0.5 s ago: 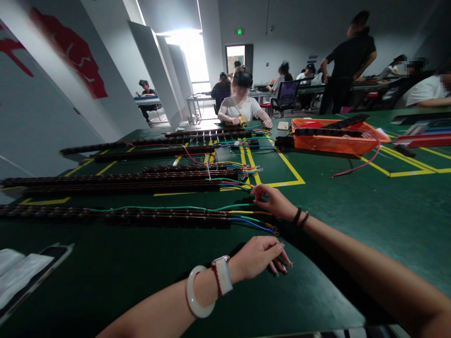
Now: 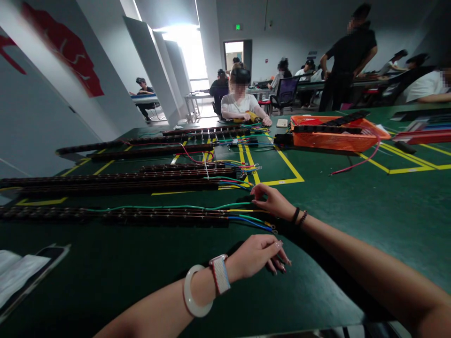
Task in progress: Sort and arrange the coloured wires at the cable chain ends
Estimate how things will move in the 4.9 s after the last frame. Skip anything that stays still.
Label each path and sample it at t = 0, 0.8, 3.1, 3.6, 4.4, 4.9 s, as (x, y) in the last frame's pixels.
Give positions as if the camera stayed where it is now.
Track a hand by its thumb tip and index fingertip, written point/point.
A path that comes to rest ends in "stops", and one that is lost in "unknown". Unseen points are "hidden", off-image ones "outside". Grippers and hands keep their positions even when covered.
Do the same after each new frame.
right hand: (254, 202)/(252, 195) (253, 202)/(251, 195) (278, 251)/(274, 216) (279, 251)/(278, 219) (288, 248)/(311, 231) (301, 279)/(344, 283)

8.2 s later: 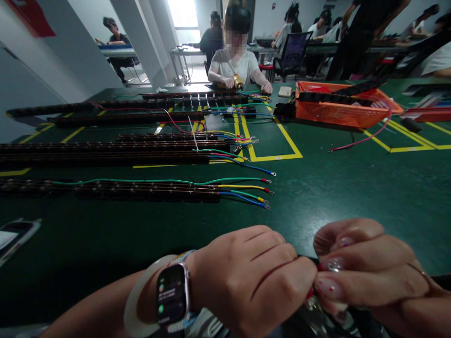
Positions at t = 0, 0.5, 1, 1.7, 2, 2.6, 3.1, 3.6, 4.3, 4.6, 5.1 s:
bunch of coloured wires with ring terminals: (244, 190) (244, 190) (244, 190) (244, 190) (234, 194) (236, 192) (240, 195) (254, 199) (254, 194) (250, 189) (255, 193)
left hand: (311, 296)/(310, 270) (310, 299)/(314, 273) (297, 266)/(303, 254) (277, 229)/(276, 241) (275, 219)/(273, 232) (246, 193)/(250, 190) (240, 189)/(246, 189) (241, 187)/(250, 188) (245, 188)/(251, 189) stops

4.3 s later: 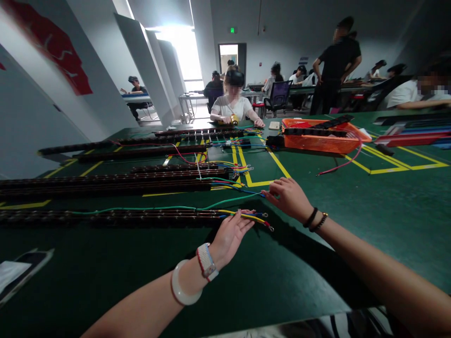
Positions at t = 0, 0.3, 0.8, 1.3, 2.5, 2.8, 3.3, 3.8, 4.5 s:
left hand: (243, 210)/(248, 211) (241, 209)/(249, 210) (243, 210)/(249, 210) (242, 210)/(248, 210) (244, 213)/(251, 214) (245, 213)/(252, 214) (244, 213)/(251, 212) (245, 212)/(253, 214) (245, 214)/(252, 222)
right hand: (263, 195)/(273, 200) (258, 200)/(267, 204) (263, 190)/(261, 188) (261, 218)/(271, 218) (261, 208)/(271, 212) (260, 210)/(270, 212) (260, 228)/(272, 223) (259, 223)/(269, 222) (260, 220)/(267, 223)

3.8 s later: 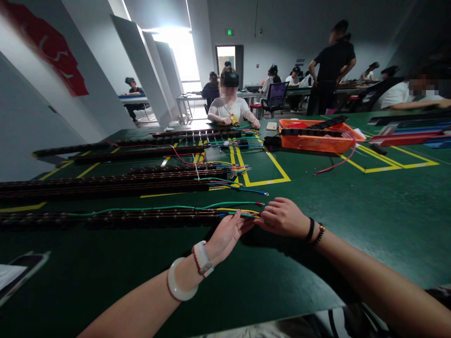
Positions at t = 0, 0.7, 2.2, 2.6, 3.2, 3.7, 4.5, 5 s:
left hand: (243, 211)/(252, 213) (243, 213)/(251, 221) (263, 228)/(267, 256) (263, 227)/(266, 255) (262, 227)/(265, 253) (254, 218)/(263, 230) (249, 216)/(259, 219) (240, 213)/(242, 212)
right hand: (257, 222)/(267, 221) (258, 219)/(265, 222) (253, 219)/(258, 219) (245, 218)/(241, 200) (239, 222)/(247, 217) (242, 217)/(250, 214) (245, 213)/(253, 213) (243, 220)/(239, 216)

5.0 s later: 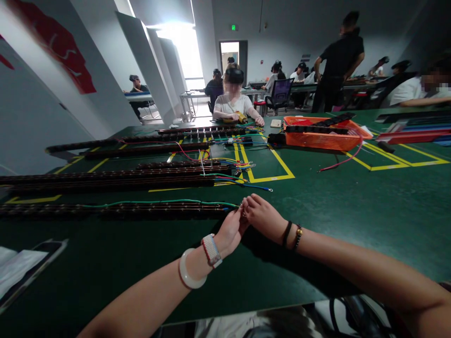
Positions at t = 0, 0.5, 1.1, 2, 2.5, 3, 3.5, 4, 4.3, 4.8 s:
bunch of coloured wires with ring terminals: (240, 208) (251, 208) (250, 207) (250, 207) (250, 208) (249, 208) stops
left hand: (245, 207)/(247, 206) (245, 204)/(252, 205) (243, 200)/(252, 203) (246, 203)/(252, 204) (246, 202)/(254, 203) (247, 203)/(255, 207) (246, 204)/(254, 206) (249, 206)/(256, 213) (248, 210)/(256, 221) (249, 211)/(254, 218)
right hand: (248, 214)/(243, 210) (267, 231)/(265, 214) (268, 205)/(275, 208) (267, 210)/(277, 209) (267, 211)/(277, 213) (263, 207)/(272, 212) (263, 229)/(273, 223) (263, 208)/(270, 211) (260, 216)/(267, 219) (260, 226)/(270, 223)

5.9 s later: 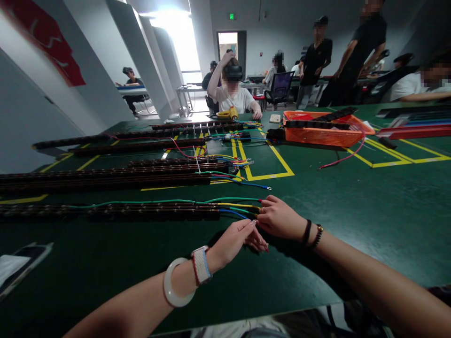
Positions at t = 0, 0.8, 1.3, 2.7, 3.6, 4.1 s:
left hand: (258, 220)/(262, 239) (259, 220)/(263, 241) (258, 221)/(262, 240) (241, 207)/(244, 206) (241, 204)/(249, 206) (243, 207)/(248, 207)
right hand: (255, 222)/(264, 226) (247, 211)/(243, 198) (240, 217)/(248, 213) (243, 216)/(239, 210) (267, 227)/(267, 228) (264, 197)/(274, 197)

